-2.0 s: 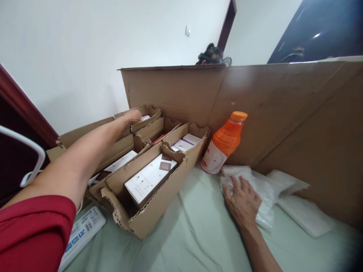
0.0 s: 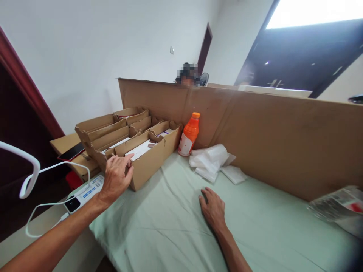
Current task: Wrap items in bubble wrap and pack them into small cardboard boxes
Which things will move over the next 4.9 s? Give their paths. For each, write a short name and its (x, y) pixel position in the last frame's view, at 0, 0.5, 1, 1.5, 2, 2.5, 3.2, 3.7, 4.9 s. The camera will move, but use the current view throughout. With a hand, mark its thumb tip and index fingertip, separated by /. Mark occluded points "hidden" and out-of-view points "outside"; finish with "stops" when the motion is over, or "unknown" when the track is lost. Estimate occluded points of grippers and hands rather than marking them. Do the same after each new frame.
cardboard box with white carton: (141, 159) (141, 159) (141, 159) (141, 159) (141, 159) (136, 159) (171, 194) (195, 200) (224, 211)
left hand: (132, 166)/(136, 156) (117, 177)/(110, 166) (119, 171)/(107, 160) (128, 182)/(117, 172) (134, 189)/(126, 177) (133, 191)/(124, 179) (143, 207)/(140, 199) (167, 207)/(165, 195) (182, 205)/(181, 194)
right hand: (202, 196)/(201, 191) (202, 194)/(201, 189) (175, 178)/(174, 173) (174, 180)/(173, 176) (156, 168)/(156, 162) (157, 152)/(151, 145) (237, 205)/(234, 200) (236, 225)/(218, 223) (232, 147)/(232, 153)

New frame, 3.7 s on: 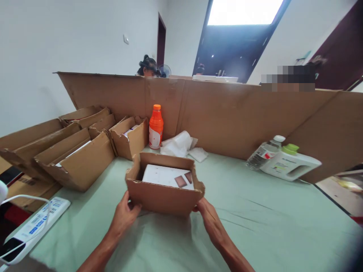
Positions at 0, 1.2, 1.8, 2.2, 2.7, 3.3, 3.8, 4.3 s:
cardboard box with white carton: (164, 187) (191, 187) (178, 180) (182, 180) stops
bubble wrap sheet: (179, 144) (181, 142) (243, 235) (236, 248) (220, 260) (217, 250) (212, 249) (210, 262)
left hand: (141, 201)/(139, 191) (158, 194)/(156, 184) (158, 194)/(156, 188) (161, 228)/(166, 207) outside outside/(217, 265) (201, 271)/(208, 251) (199, 261)/(200, 239)
right hand: (197, 196)/(186, 198) (192, 131)/(193, 135) (260, 245)/(253, 244) (254, 270)/(242, 264) outside outside outside outside

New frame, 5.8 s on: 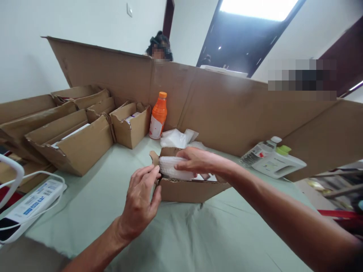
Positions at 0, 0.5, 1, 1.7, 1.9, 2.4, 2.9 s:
cardboard box with white carton: (188, 181) (184, 178) (188, 179) (183, 177) (204, 181) (217, 216) (259, 235)
bubble wrap sheet: (175, 168) (163, 164) (162, 165) stops
left hand: (156, 185)/(160, 167) (160, 188)/(155, 166) (158, 188)/(157, 169) (157, 188)/(154, 176) (174, 189)/(174, 175) (175, 228)/(175, 208) outside
right hand: (179, 166)/(182, 169) (155, 155)/(157, 155) (160, 157)/(160, 157) (205, 196)/(207, 183) (223, 202)/(224, 194) (239, 252)/(242, 237) (293, 250)/(292, 232)

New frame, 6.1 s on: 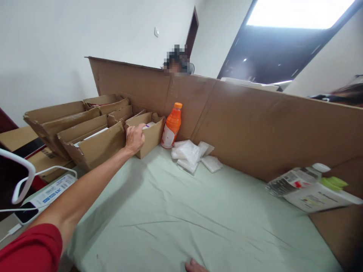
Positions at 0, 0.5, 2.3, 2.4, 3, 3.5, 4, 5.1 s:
cardboard box with purple-edged tissue packs: (146, 133) (118, 188) hidden (195, 201) (200, 207) (201, 200) stops
bubble wrap sheet: (187, 153) (187, 153) (238, 161) (238, 185) (259, 244) (235, 234) outside outside
left hand: (142, 134)/(145, 127) (82, 208)/(52, 188) unknown

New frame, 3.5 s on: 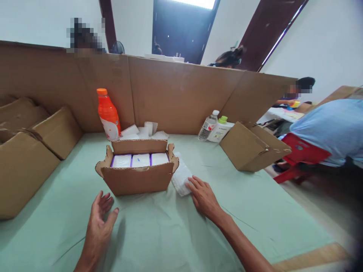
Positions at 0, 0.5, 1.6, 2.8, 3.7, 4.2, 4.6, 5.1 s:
bubble wrap sheet: (181, 178) (177, 224) (166, 234) (162, 231) (142, 219) (143, 209) (142, 151) (142, 157)
left hand: (117, 204)/(102, 191) (158, 258)/(162, 222) (154, 241)/(158, 217) (151, 238)/(144, 211) (119, 228)/(122, 203) (109, 215)/(113, 210) (116, 150)/(116, 154) (119, 157)/(119, 153)
right hand: (197, 194)/(185, 184) (188, 244)/(178, 238) (185, 249)/(178, 235) (166, 234)/(162, 227) (165, 222)/(162, 227) (176, 210)/(176, 207) (167, 145)/(168, 149) (164, 151)/(165, 150)

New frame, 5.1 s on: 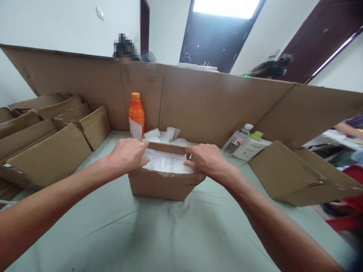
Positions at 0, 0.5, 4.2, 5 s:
cardboard box with white carton: (45, 157) (45, 157) (45, 157) (161, 173)
left hand: (144, 157)/(144, 154) (149, 151)/(148, 156) unknown
right hand: (188, 160)/(189, 159) (193, 157)/(186, 161) (166, 244)/(169, 218) (179, 203)/(181, 192)

